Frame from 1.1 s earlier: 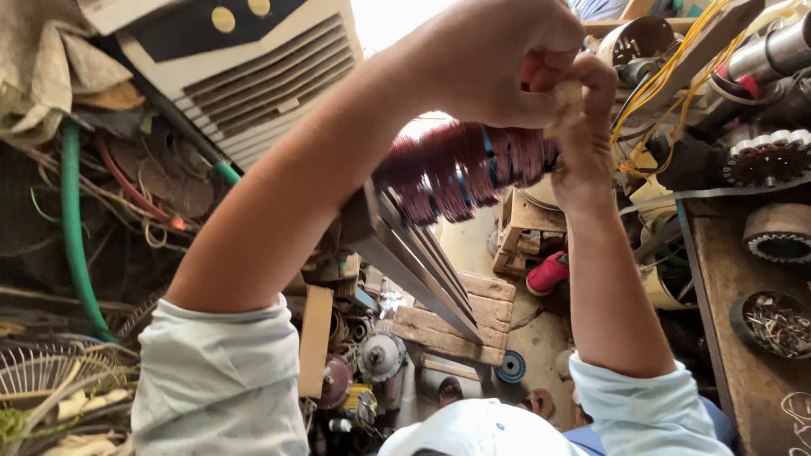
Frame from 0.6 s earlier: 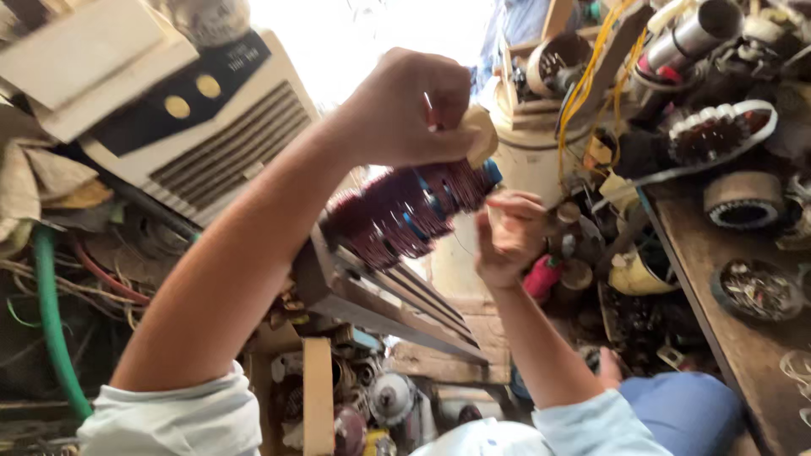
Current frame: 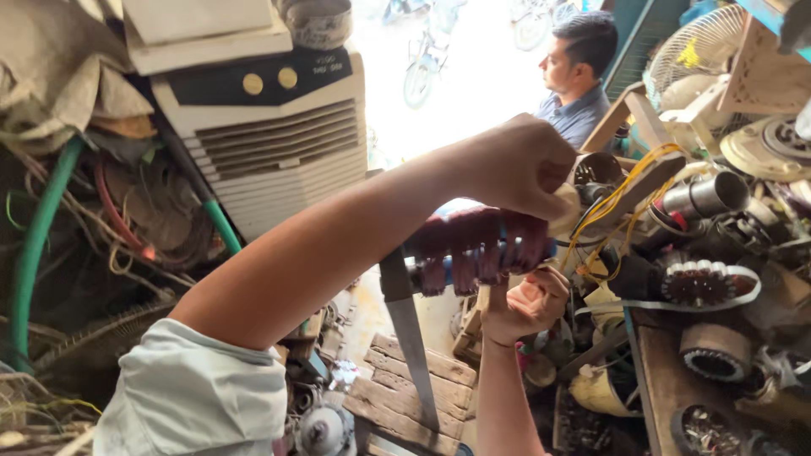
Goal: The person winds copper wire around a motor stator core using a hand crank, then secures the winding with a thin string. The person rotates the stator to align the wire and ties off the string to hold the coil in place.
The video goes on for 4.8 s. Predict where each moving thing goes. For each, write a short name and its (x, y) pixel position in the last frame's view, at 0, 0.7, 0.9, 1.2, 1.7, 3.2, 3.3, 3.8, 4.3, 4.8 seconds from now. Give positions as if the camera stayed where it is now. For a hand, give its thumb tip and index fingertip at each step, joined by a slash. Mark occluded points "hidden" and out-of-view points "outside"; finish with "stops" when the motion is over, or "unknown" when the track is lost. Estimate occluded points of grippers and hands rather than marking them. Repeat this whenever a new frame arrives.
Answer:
wooden winding frame with copper coils: (471, 247) (482, 251) (483, 250) (477, 248) (468, 261) (491, 237) (487, 244) (471, 256) (444, 250) (418, 244)
roll of beige masking tape: (566, 209) (573, 212) (575, 214) (570, 212) (569, 219) (620, 182) (616, 222) outside outside hidden
left hand: (559, 205)/(536, 191) (571, 210)/(546, 191) (573, 212)/(548, 193) (564, 221)/(531, 202) (539, 248)/(522, 215) (571, 188)/(564, 168) (580, 202)/(583, 179) (567, 241)/(576, 216) unknown
right hand: (501, 269)/(534, 274) (506, 270)/(534, 278) (509, 275)/(536, 280) (510, 270)/(532, 280) (542, 289)/(542, 263) (649, 202)/(622, 184) (643, 233)/(616, 220) outside outside (728, 410)/(749, 412)

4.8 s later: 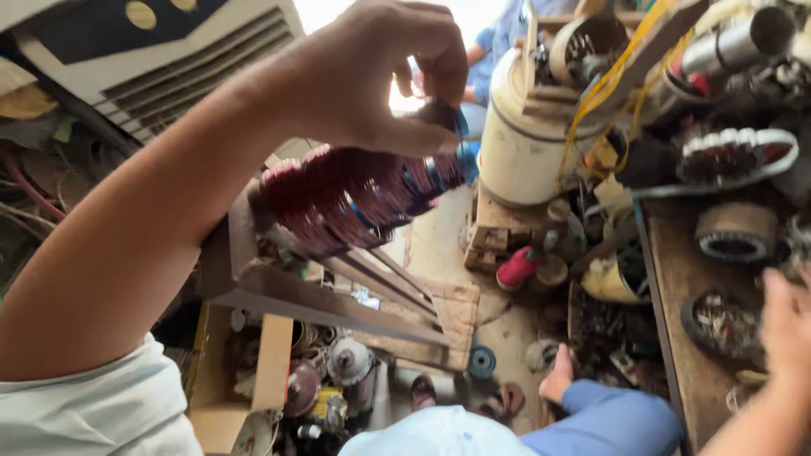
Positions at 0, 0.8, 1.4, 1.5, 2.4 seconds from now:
wooden winding frame with copper coils: (348, 196) (369, 188) (388, 245) (376, 274) outside
left hand: (440, 139)/(433, 100) outside (309, 311)/(330, 237) (331, 314)/(323, 251) outside/(353, 407)
right hand: (745, 295)/(769, 293) (370, 74)/(403, 117) (361, 158)/(397, 177) (345, 190)/(393, 205) outside/(314, 450)

